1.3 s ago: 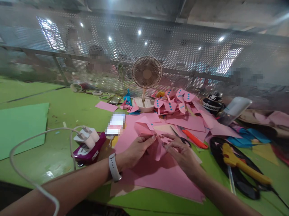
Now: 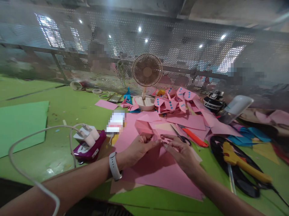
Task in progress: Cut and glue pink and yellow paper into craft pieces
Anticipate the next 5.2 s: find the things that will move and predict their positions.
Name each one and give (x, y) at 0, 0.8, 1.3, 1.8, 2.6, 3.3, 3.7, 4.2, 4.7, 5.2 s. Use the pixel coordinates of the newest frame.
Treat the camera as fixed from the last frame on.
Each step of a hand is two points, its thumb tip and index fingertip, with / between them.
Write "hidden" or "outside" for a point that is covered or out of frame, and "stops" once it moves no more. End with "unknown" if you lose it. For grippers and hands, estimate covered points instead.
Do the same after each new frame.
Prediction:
pink paper glasses with blue dots: (153, 134) (153, 134) (153, 133) (152, 133) (151, 132) (150, 131) (151, 131) (157, 127) (157, 129) (156, 129)
left hand: (161, 141)/(163, 142) (161, 140)/(162, 144) (161, 140)/(162, 144) (160, 140)/(162, 142) (160, 138)/(163, 140) (159, 137)/(161, 138) (159, 136)/(159, 138) (165, 145)/(164, 150) (166, 148)/(166, 155) (166, 150)/(166, 156)
right hand: (165, 146)/(163, 152) (165, 145)/(164, 152) (167, 144)/(165, 147) (161, 146)/(161, 157) (161, 151)/(157, 159) (161, 150)/(158, 157) (163, 147)/(161, 154) (168, 143)/(164, 147) (168, 143)/(167, 150) (167, 143)/(168, 150)

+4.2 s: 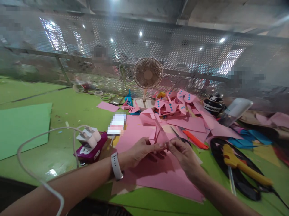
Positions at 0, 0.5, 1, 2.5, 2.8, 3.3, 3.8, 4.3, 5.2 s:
pink paper glasses with blue dots: (158, 128) (157, 131) (156, 131) (162, 129) (162, 131) (165, 130) (160, 126) (162, 123) (161, 142)
left hand: (165, 146)/(165, 151) (166, 150)/(166, 156) (166, 151)/(166, 157) (153, 132)/(151, 126) (151, 133)/(151, 127) (146, 130)/(149, 125) (146, 126)/(145, 116) (146, 124)/(146, 123) (152, 130)/(155, 143)
right hand: (168, 145)/(165, 148) (169, 144)/(168, 152) (167, 145)/(168, 152) (174, 134)/(173, 131) (174, 135)/(173, 133) (179, 133)/(177, 128) (177, 134)/(177, 125) (183, 130)/(182, 126) (169, 162)/(162, 156)

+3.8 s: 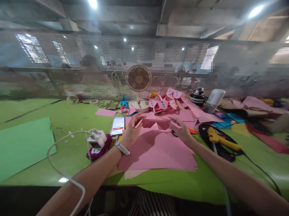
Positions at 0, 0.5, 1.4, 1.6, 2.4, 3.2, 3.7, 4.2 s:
pink paper glasses with blue dots: (156, 122) (157, 118) (158, 131) (162, 134) (158, 132) (158, 133) (157, 140) (157, 140)
left hand: (144, 123)/(142, 115) (144, 121)/(143, 121) (150, 125)/(154, 135) (159, 138)/(160, 134) (145, 136)/(155, 131) (151, 137)/(161, 132) (152, 145)/(156, 136) (152, 148)/(155, 140)
right hand: (170, 125)/(169, 119) (174, 121)/(173, 118) (166, 146)/(160, 142) (161, 155)/(155, 151) (165, 133)/(162, 125) (170, 124)/(169, 124) (172, 122)/(170, 119) (186, 113)/(184, 109)

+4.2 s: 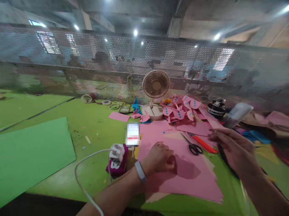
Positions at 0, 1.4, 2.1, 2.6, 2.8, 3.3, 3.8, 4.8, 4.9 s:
pink paper glasses with blue dots: (178, 156) (178, 156) (164, 147) (170, 139) (168, 140) stops
yellow paper strip: hidden (143, 130) (173, 132) (186, 157) (186, 157) (180, 156) (180, 156) (176, 156) (176, 157)
left hand: (174, 166)/(175, 156) (176, 168)/(171, 160) (162, 140)/(164, 133) (181, 169)/(187, 153) (177, 160)/(175, 162) (178, 162)/(178, 160) (177, 158)/(172, 158) (194, 197)/(186, 163) (195, 196)/(185, 164)
right hand: (220, 137)/(216, 131) (145, 130)/(148, 130) (176, 127)/(177, 129) (183, 151)/(182, 152) (186, 151)/(184, 151) (187, 162)/(187, 163) (187, 160)/(189, 163) (189, 162)/(190, 164) (189, 162)/(190, 165)

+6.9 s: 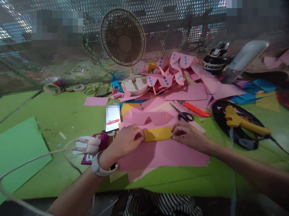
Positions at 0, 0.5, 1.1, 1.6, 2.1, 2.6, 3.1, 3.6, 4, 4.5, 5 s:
left hand: (143, 136)/(141, 139) (178, 184)/(177, 144) (178, 182)/(177, 145) unknown
right hand: (173, 136)/(175, 138) (172, 137)/(175, 139) (171, 136)/(174, 138) (176, 134)/(180, 135) (178, 133)/(184, 134) (175, 157)/(167, 131) (176, 166)/(168, 135) (180, 165)/(173, 135) (182, 163)/(175, 134) (212, 144)/(203, 132) (216, 147)/(206, 129)

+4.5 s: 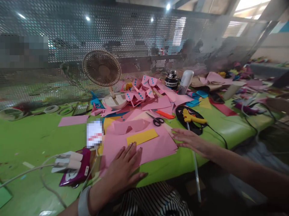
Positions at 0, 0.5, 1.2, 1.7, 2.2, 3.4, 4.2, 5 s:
yellow paper strip: (142, 137) (142, 137) (143, 136) (135, 141) (139, 135) (140, 133) (143, 139) (138, 148)
large pink paper sheet: (140, 149) (140, 149) (139, 147) (138, 144) (138, 143) (138, 144) (141, 149) (141, 149)
left hand: (143, 176)/(143, 150) (151, 166)/(146, 147) (156, 151)/(153, 147) (144, 135)/(144, 143) (143, 134)/(143, 141) (145, 133)/(147, 142) (141, 138)/(141, 135) (138, 137)/(138, 131)
right hand: (174, 136)/(170, 130) (175, 136)/(171, 127) (172, 132)/(167, 119) (157, 125)/(156, 122) (157, 126)/(156, 122) (167, 117)/(157, 121) (154, 133)/(151, 128) (151, 136)/(152, 136)

